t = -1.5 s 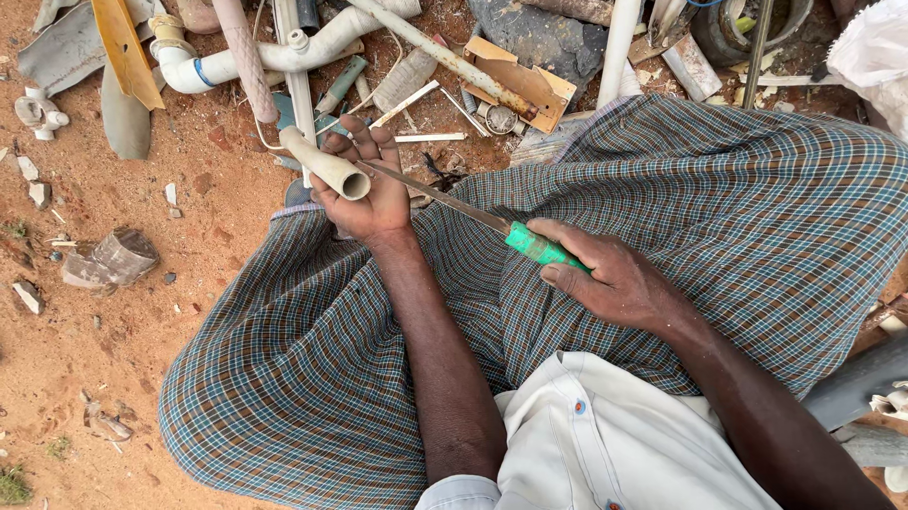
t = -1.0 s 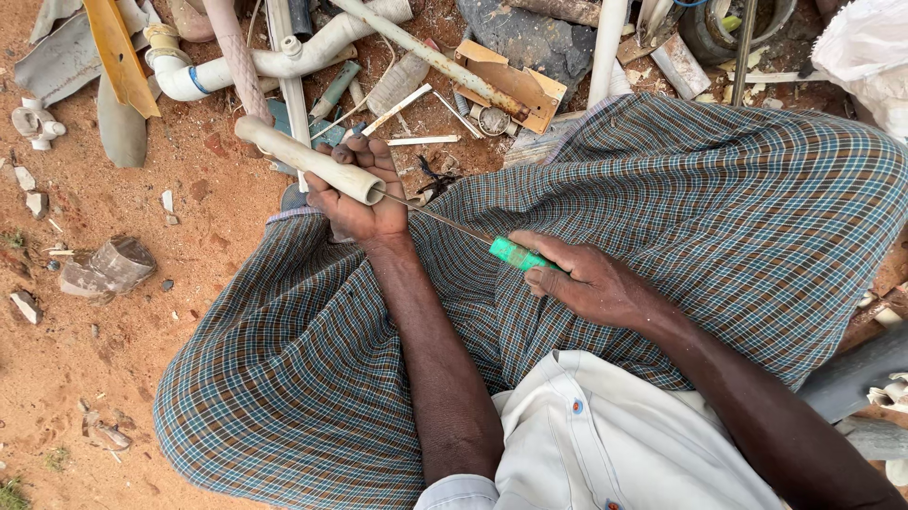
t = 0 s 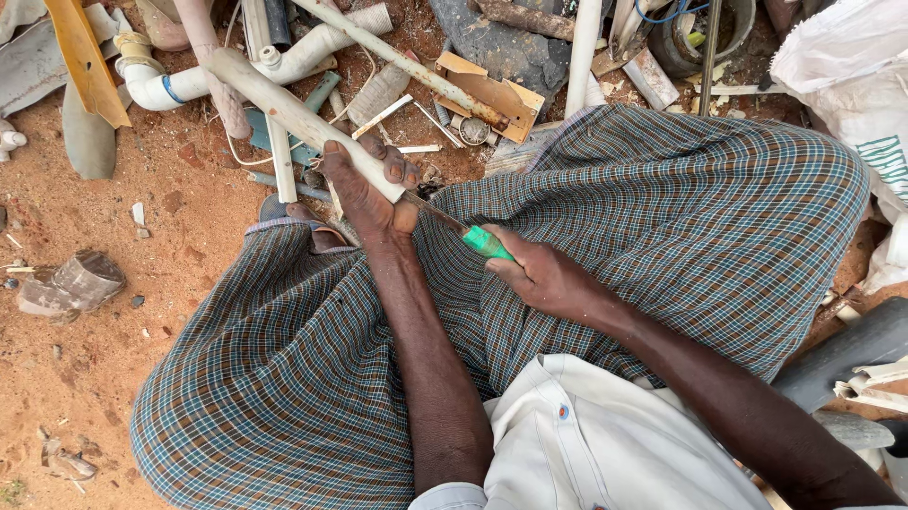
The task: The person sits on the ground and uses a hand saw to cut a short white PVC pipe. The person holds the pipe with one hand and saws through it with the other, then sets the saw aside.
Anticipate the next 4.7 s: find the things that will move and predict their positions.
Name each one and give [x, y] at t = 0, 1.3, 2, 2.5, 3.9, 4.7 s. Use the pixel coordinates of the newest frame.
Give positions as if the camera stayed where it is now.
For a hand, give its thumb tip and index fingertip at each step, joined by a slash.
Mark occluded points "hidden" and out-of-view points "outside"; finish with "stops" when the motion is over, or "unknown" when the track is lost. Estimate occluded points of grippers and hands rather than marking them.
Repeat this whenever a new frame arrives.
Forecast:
short white PVC pipe: [304, 123] [317, 162] [325, 139] [309, 149] [348, 139] [289, 123]
green-handled saw knife: [457, 224] [491, 255] [487, 242] [476, 243] [465, 237] [458, 220]
left hand: [324, 149]/[363, 146] [296, 166]/[321, 144] [319, 159]/[350, 138] [311, 162]/[337, 145] [361, 160]/[380, 127] [291, 171]/[345, 132]
right hand: [489, 265]/[479, 235] [551, 294]/[528, 256] [534, 282]/[516, 238] [518, 279]/[504, 236] [511, 259]/[482, 242] [507, 259]/[494, 227]

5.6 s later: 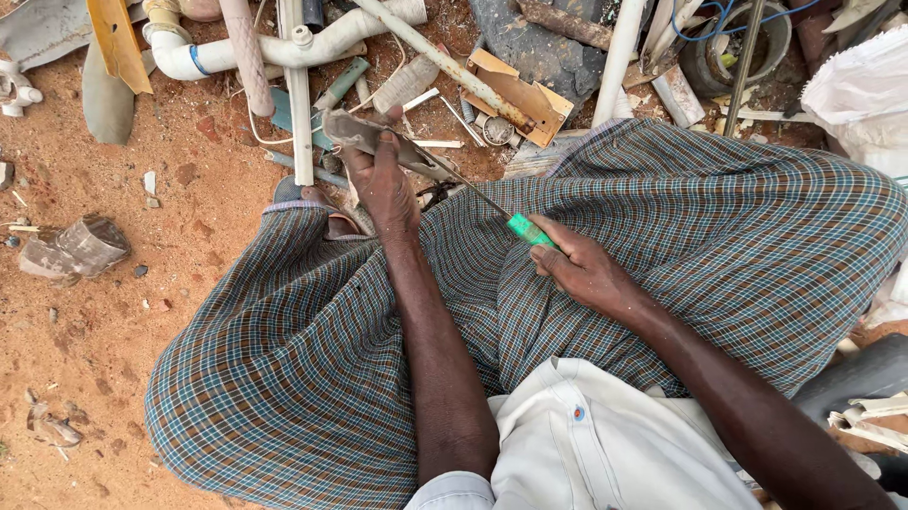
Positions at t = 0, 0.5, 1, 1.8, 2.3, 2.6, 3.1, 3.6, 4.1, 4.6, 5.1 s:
short white PVC pipe: [380, 144] [420, 161] [435, 164] [462, 178] [459, 154] [478, 171] [491, 181] [472, 189] [465, 184] [475, 175] [475, 176]
green-handled saw knife: [494, 205] [505, 204] [494, 178] [484, 181] [486, 164] [499, 180] [515, 188] [517, 197] [514, 191] stops
left hand: [387, 135]/[372, 116] [437, 165]/[429, 151] [448, 166]/[435, 148] [463, 173]/[462, 151] [473, 168]/[471, 159] [485, 178]/[483, 159] [490, 188]/[494, 166] [483, 186]/[475, 171] [478, 194]/[461, 167] [473, 182]/[466, 168] [474, 183]/[471, 169]
right hand: [537, 252]/[531, 216] [545, 244]/[538, 210] [530, 199]/[514, 184] [505, 187]/[509, 183] [503, 170]/[507, 170] [532, 198]/[529, 191] [532, 206]/[531, 194] [540, 215]/[539, 202] [535, 217]/[531, 205] [541, 217]/[540, 211] [533, 205]/[545, 207]

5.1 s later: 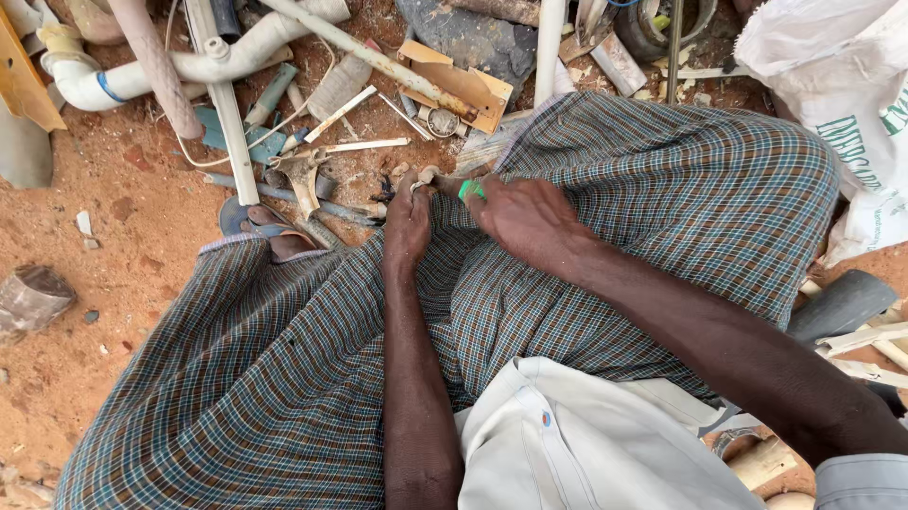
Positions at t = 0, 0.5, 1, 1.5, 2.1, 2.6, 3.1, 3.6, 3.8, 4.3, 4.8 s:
short white PVC pipe: [424, 178] [438, 159] [446, 179] [453, 192] [431, 183] [429, 178] [433, 177] stops
green-handled saw knife: [461, 188] [469, 173] [481, 200] [500, 231] [481, 215] [474, 206] [477, 201] [467, 214] [457, 198] [459, 204] [488, 213]
left hand: [424, 186]/[420, 170] [433, 182]/[431, 172] [457, 182]/[457, 179] [454, 195]/[450, 181] [423, 205]/[413, 185] [425, 196]/[416, 182] [429, 194]/[421, 183] [434, 184]/[421, 173] [430, 183]/[425, 176] [424, 194]/[419, 182] [426, 192]/[423, 179]
right hand: [484, 205]/[498, 205] [480, 211]/[488, 203] [513, 230]/[502, 207] [524, 263]/[510, 237] [510, 251]/[505, 220] [497, 253]/[492, 210] [505, 234]/[495, 212] [490, 246]/[478, 231] [489, 232]/[481, 236] [477, 246]/[471, 241] [527, 249]/[511, 238]

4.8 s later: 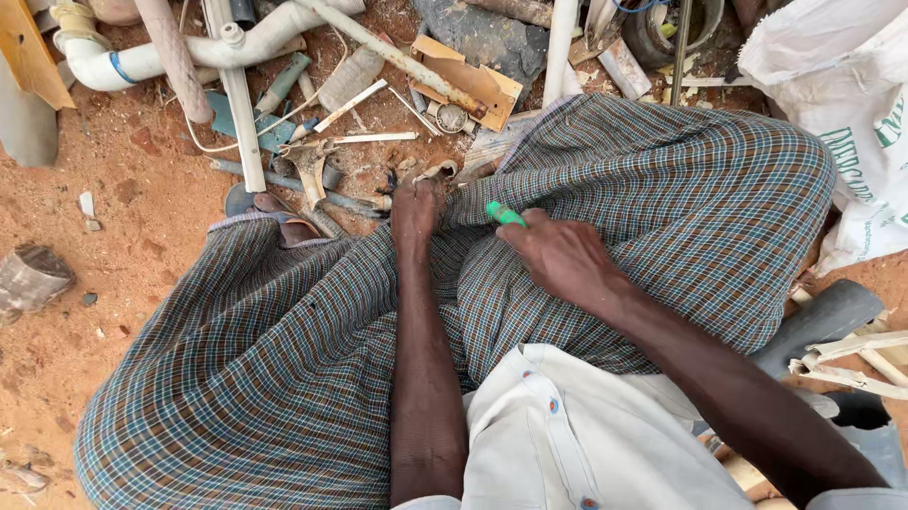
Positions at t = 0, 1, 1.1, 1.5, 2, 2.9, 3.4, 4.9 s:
short white PVC pipe: [437, 171] [399, 138] [394, 119] [426, 98] [476, 122] [462, 151] [483, 197] [533, 264]
green-handled saw knife: [490, 208] [533, 125] [506, 133] [471, 150] [461, 132] [478, 162] [385, 135] [389, 144]
left hand: [430, 192]/[426, 180] [394, 171]/[389, 153] [397, 169]/[386, 153] [424, 163]/[442, 155] [464, 176]/[461, 157] [487, 191]/[491, 178] [418, 161]/[413, 152] [422, 170]/[417, 164]
right hand: [527, 243]/[512, 232] [540, 212]/[543, 169] [524, 210]/[527, 166] [479, 213]/[471, 190] [486, 191]/[469, 191] [477, 228]/[474, 222] [493, 222]/[492, 186] [485, 230]/[479, 202]

